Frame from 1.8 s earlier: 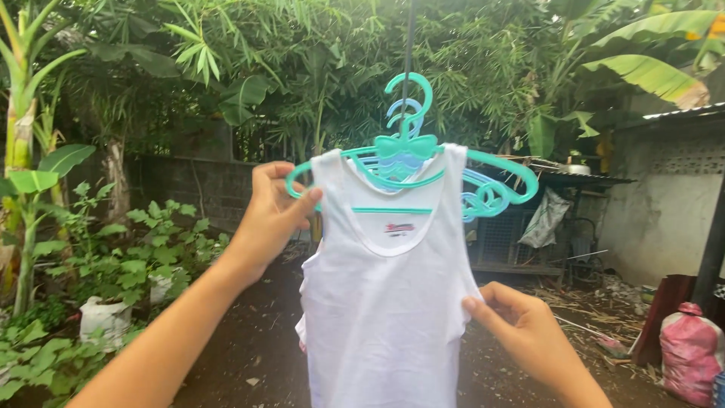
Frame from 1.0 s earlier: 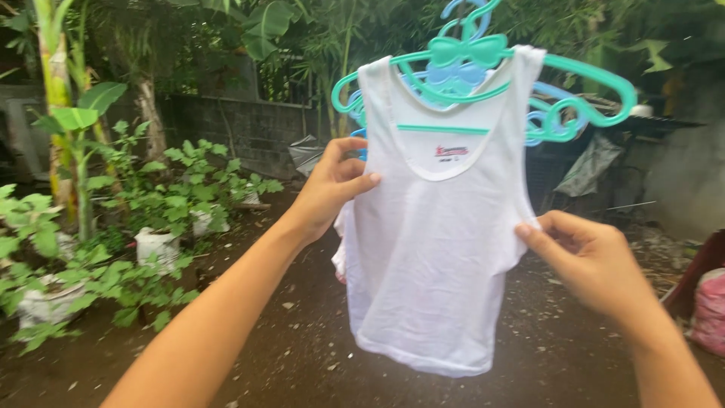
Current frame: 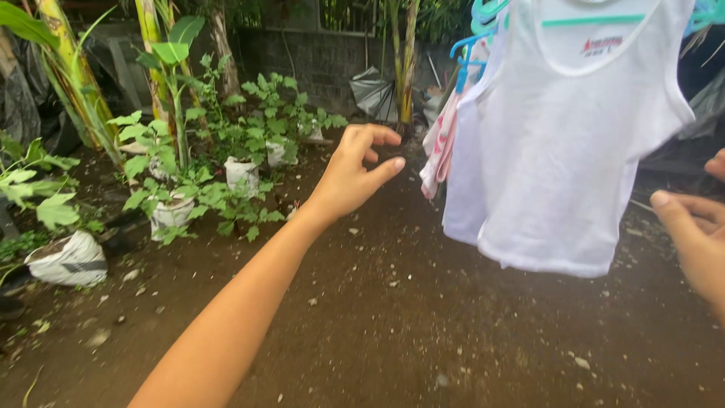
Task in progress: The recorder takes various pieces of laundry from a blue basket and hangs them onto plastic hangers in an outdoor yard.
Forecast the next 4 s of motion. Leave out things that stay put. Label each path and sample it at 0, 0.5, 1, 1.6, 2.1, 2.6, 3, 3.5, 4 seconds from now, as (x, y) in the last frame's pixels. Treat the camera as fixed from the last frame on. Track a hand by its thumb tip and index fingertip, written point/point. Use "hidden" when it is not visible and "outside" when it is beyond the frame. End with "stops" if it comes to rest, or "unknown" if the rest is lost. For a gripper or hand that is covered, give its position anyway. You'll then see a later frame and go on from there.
left hand: (400, 165)/(395, 141) (397, 390)/(395, 377) outside outside outside unknown
right hand: (664, 199)/(710, 170) outside unknown

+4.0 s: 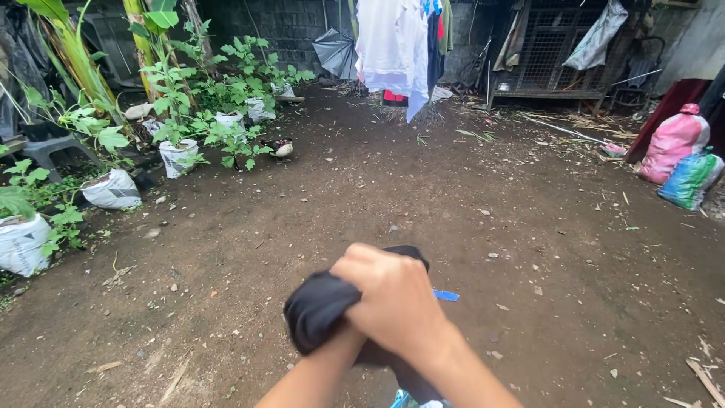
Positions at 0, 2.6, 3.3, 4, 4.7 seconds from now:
black Minnie Mouse T-shirt: (340, 312) outside (458, 352) (328, 50) outside
right hand: (349, 285)/(347, 274) outside (515, 317)/(492, 257) outside unknown

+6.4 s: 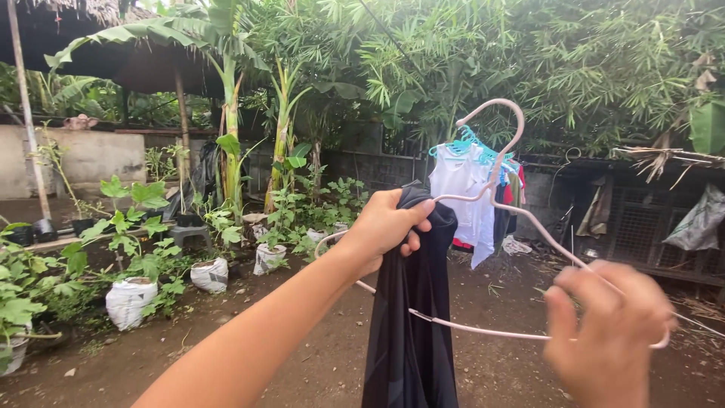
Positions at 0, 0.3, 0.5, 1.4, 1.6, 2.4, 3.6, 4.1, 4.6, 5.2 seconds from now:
black Minnie Mouse T-shirt: (410, 312) (413, 311) (393, 340) outside (420, 407) (441, 356) (477, 265) (575, 298) (661, 293) (644, 253)
pale pink wire hanger: (495, 232) (500, 228) (477, 243) (410, 289) (427, 292) (484, 210) (489, 200) (583, 213) (666, 224) (652, 199)
left hand: (433, 205)/(431, 214) (436, 192)/(432, 203) (397, 203)/(382, 217) (366, 285)/(356, 296) (363, 264)/(361, 286) (366, 230)/(373, 222) (453, 205)/(454, 205) (534, 223)/(528, 224) (606, 242)/(596, 233) (571, 215)/(571, 211)
right hand: (546, 294)/(555, 286) outside/(417, 407) outside (468, 360)/(488, 348) (505, 354)/(514, 353) (574, 264)/(581, 253) (533, 235)/(542, 231) (651, 254)/(664, 252) outside (703, 223)/(706, 223)

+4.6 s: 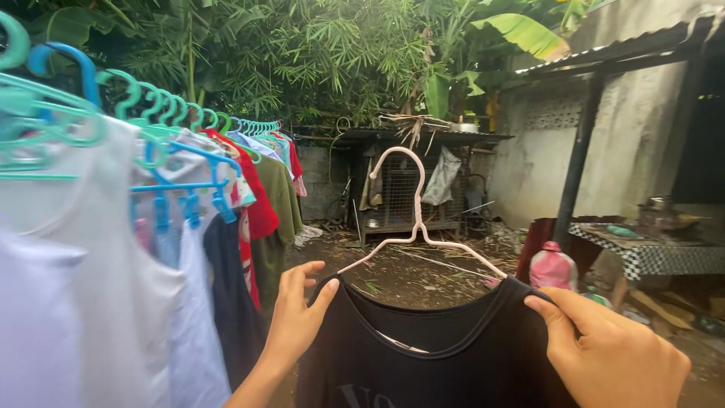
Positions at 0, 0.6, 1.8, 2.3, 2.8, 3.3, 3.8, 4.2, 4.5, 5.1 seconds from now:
black Minnie Mouse T-shirt: (425, 368) (400, 243) (283, 173) (259, 174) (321, 152) (321, 152) hidden hidden hidden hidden
pale pink wire hanger: (419, 244) (399, 172) (265, 119) (233, 120) (300, 118) hidden hidden hidden hidden hidden
olive green shirt: (275, 215) (275, 215) (245, 189) (263, 177) (310, 172) (310, 172) hidden hidden hidden hidden
left hand: (335, 283)/(321, 262) (314, 206)/(314, 199) (237, 152)/(236, 152) (240, 146)/(240, 143) (288, 203)/(284, 193) (376, 398)/(365, 405) outside outside unknown
right hand: (539, 297)/(556, 287) (448, 198)/(451, 198) (285, 131)/(287, 133) (248, 146)/(246, 148) (299, 152)/(297, 149) (313, 352)/(307, 363) outside outside outside unknown

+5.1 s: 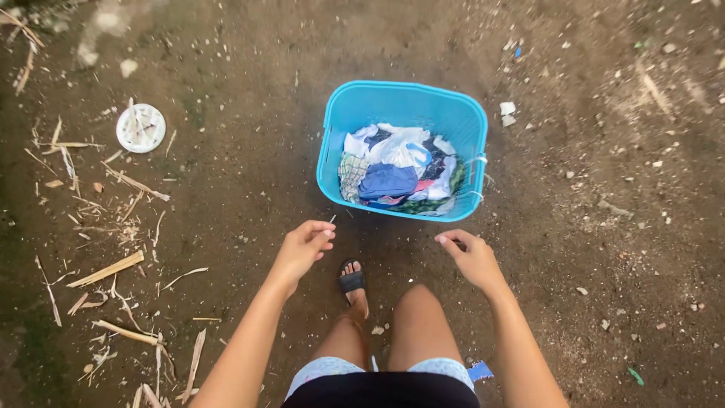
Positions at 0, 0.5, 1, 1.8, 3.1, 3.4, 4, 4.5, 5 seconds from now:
white printed tank top with blue trim: (401, 150) (401, 150) (401, 150) (511, 141) outside hidden (430, 70) (401, 102) (505, 94)
left hand: (326, 234)/(332, 231) (339, 207)/(343, 206) (348, 192)/(352, 193) (368, 164)/(373, 168) (509, 185)/(526, 192) (447, 177)/(460, 195) (491, 207)/(496, 221) (458, 218)/(460, 232) (554, 183)/(556, 200)
right hand: (442, 241)/(440, 239) (411, 216)/(416, 201) (411, 227)/(413, 227) (533, 205)/(519, 202) unknown

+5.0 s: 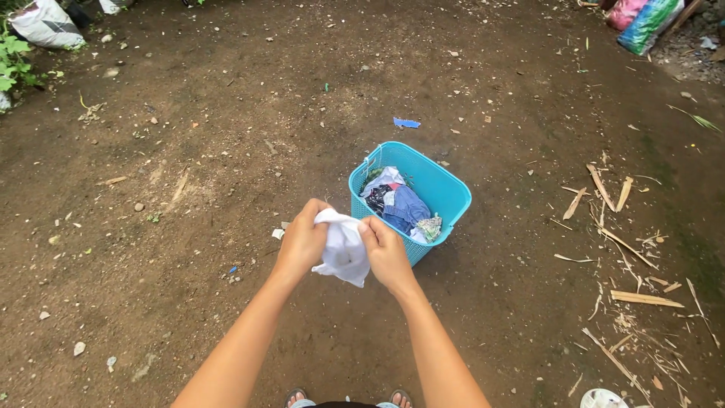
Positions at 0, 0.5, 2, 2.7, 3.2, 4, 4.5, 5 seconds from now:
white printed tank top with blue trim: (343, 247) (334, 266) (318, 216) (324, 218) (345, 231) (343, 199) (15, 104) outside
left hand: (324, 218)/(327, 212) (316, 231)/(316, 223) (267, 182)/(289, 176) (329, 184)/(331, 165) (292, 186)/(289, 183) (311, 146)/(294, 64) outside outside
right hand: (358, 229)/(356, 234) (324, 213)/(325, 209) (397, 180)/(386, 185) (334, 218)/(336, 198) (422, 179)/(406, 179) (305, 101)/(309, 110) (336, 159)/(339, 164) (324, 46)/(329, 57)

